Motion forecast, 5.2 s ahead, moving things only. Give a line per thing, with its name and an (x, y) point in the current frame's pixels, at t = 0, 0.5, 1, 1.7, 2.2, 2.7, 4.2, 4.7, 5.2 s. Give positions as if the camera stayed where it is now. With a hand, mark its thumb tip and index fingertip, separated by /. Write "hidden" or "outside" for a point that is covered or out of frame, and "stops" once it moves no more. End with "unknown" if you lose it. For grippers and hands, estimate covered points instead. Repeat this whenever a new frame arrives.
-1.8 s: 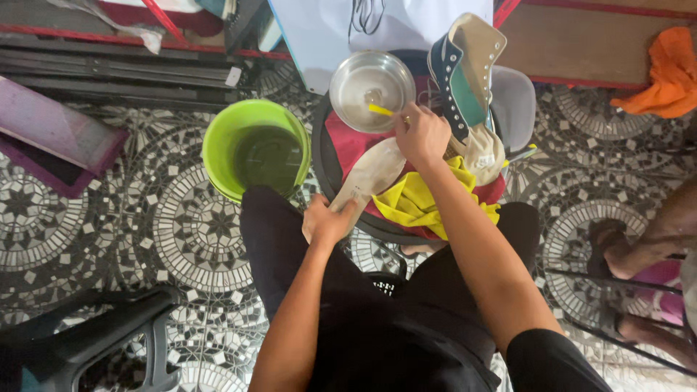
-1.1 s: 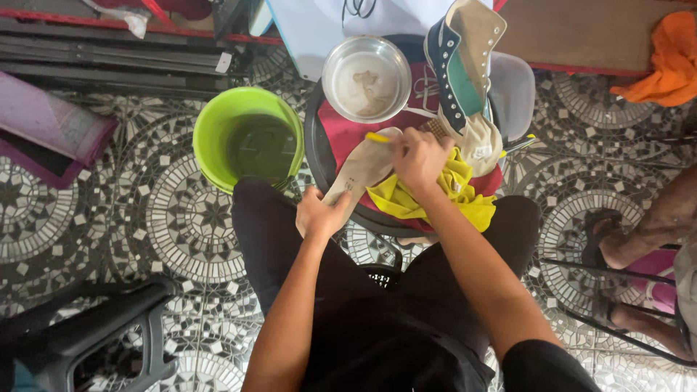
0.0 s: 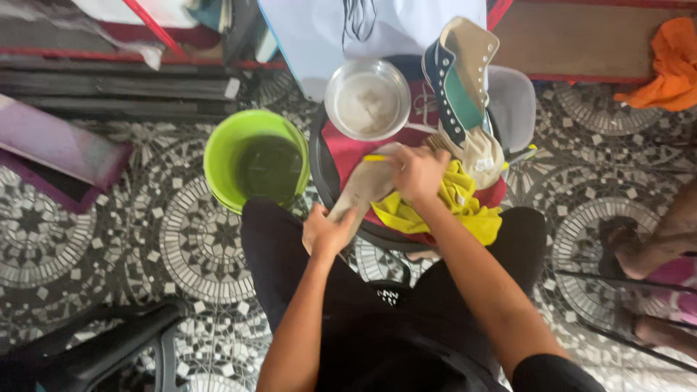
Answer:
beige shoe insole: (359, 191) (359, 191) (357, 192) (359, 189) (358, 190) (358, 188) (361, 187) (361, 187) (354, 207)
yellow toothbrush: (392, 159) (378, 177) (392, 155) (376, 180) (406, 177) (397, 195) (388, 200) (404, 177) (397, 123)
left hand: (357, 209)/(330, 215) (356, 210)/(331, 217) (357, 209)/(331, 215) (355, 211)/(331, 217) (356, 209)/(329, 215) (355, 209)/(331, 215) (356, 208)/(329, 214) (355, 207)/(328, 213) (347, 234)/(331, 232)
right hand: (391, 158)/(398, 161) (376, 177)/(384, 182) (396, 157)/(400, 161) (377, 187)/(382, 189) (407, 178)/(417, 183) (403, 194)/(410, 199) (386, 205)/(398, 207) (404, 177)/(414, 179) (402, 130)/(405, 125)

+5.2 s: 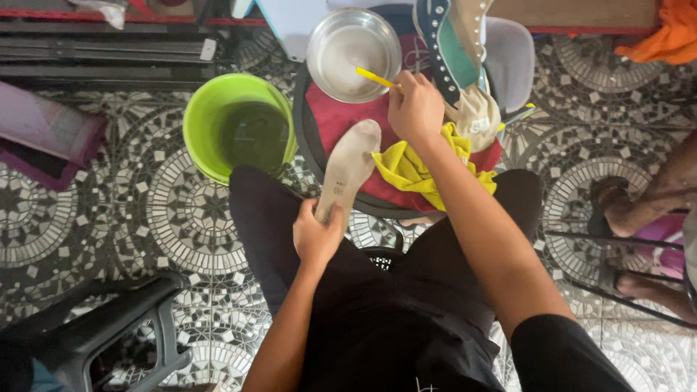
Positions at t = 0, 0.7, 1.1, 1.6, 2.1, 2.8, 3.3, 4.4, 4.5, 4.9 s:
yellow toothbrush: (388, 84) (382, 99) (373, 165) (378, 142) (379, 164) (371, 137) (371, 138) (375, 157) (367, 137) (370, 149)
left hand: (338, 204)/(321, 203) (348, 192)/(342, 206) (352, 196)/(346, 207) stops
right hand: (393, 92)/(396, 85) (390, 109)/(391, 104) (378, 175)/(372, 168) (387, 157)/(380, 144) (389, 181)/(380, 164) (382, 154)/(374, 141) (380, 157)/(374, 142) (385, 176)/(379, 163) (376, 152)/(371, 139) (379, 166)/(374, 151)

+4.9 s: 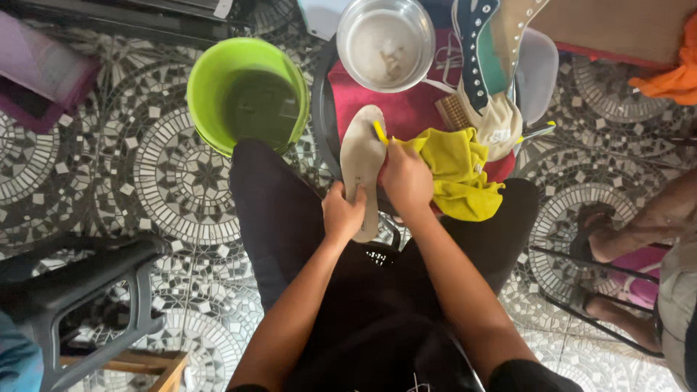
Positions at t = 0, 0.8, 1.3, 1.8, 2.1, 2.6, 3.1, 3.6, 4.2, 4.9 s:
yellow toothbrush: (386, 142) (374, 148) (387, 132) (400, 75) (409, 59) (383, 120) (382, 124) (390, 141) (380, 116) (388, 134)
right hand: (393, 160)/(389, 145) (385, 169)/(379, 157) (395, 148)/(390, 135) (410, 90)/(405, 87) (416, 74)/(414, 72) (389, 133)/(386, 124) (391, 146)/(387, 127) (397, 157)/(392, 143) (388, 132)/(383, 120) (394, 151)/(391, 133)

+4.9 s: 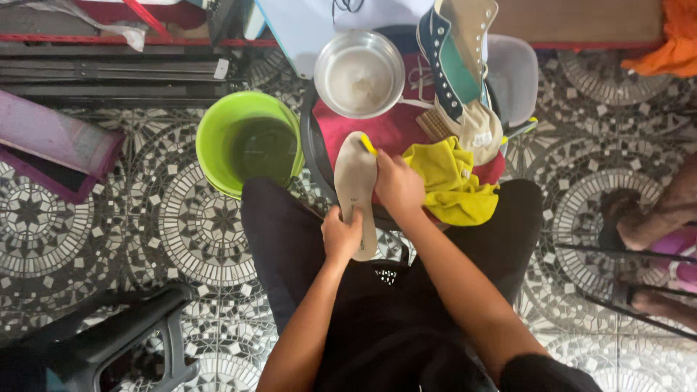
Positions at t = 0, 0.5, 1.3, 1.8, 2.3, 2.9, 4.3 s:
yellow toothbrush: (375, 154) (364, 137) (368, 139) (363, 152) (359, 156) (356, 171) (372, 137)
right hand: (383, 168)/(378, 152) (375, 152)/(369, 141) (378, 154)/(372, 144) (374, 167)/(367, 159) (373, 169)/(362, 159) (367, 190)/(356, 177) (384, 152)/(376, 143)

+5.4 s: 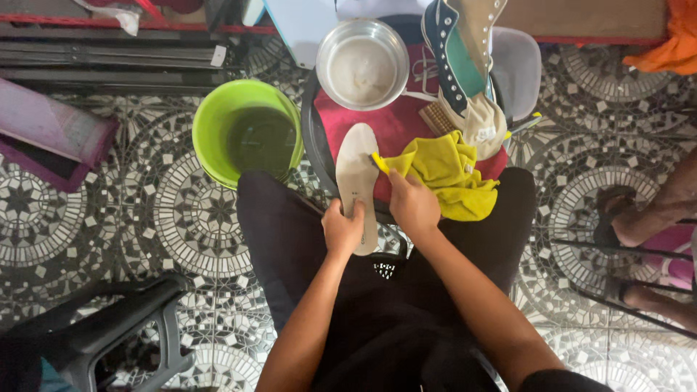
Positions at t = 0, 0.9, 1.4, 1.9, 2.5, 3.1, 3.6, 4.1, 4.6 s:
yellow toothbrush: (387, 171) (371, 135) (372, 144) (376, 152) (375, 183) (371, 132) (374, 139) (386, 161) (379, 134)
right hand: (395, 187)/(390, 173) (382, 150)/(374, 138) (383, 159)/(374, 149) (387, 167)/(378, 149) (387, 199)/(376, 184) (383, 150)/(376, 137) (386, 157)/(377, 139) (398, 176)/(393, 162) (385, 143)/(382, 138)

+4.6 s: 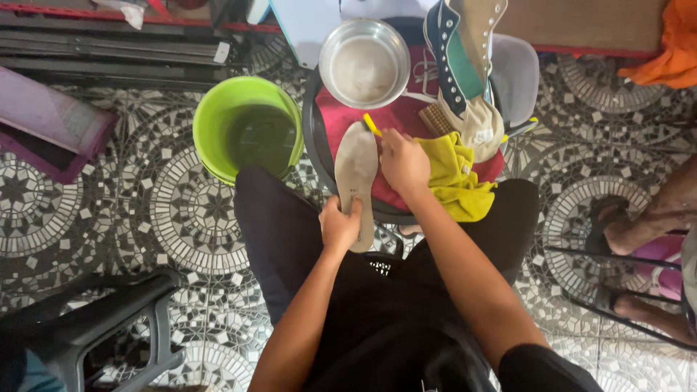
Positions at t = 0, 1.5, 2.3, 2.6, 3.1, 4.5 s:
yellow toothbrush: (379, 133) (360, 154) (379, 131) (384, 127) (362, 151) (387, 135)
right hand: (385, 143)/(382, 137) (357, 156)/(361, 155) (376, 131)/(385, 131) (380, 126)/(390, 128) (360, 153)/(368, 154) (389, 138)/(396, 144)

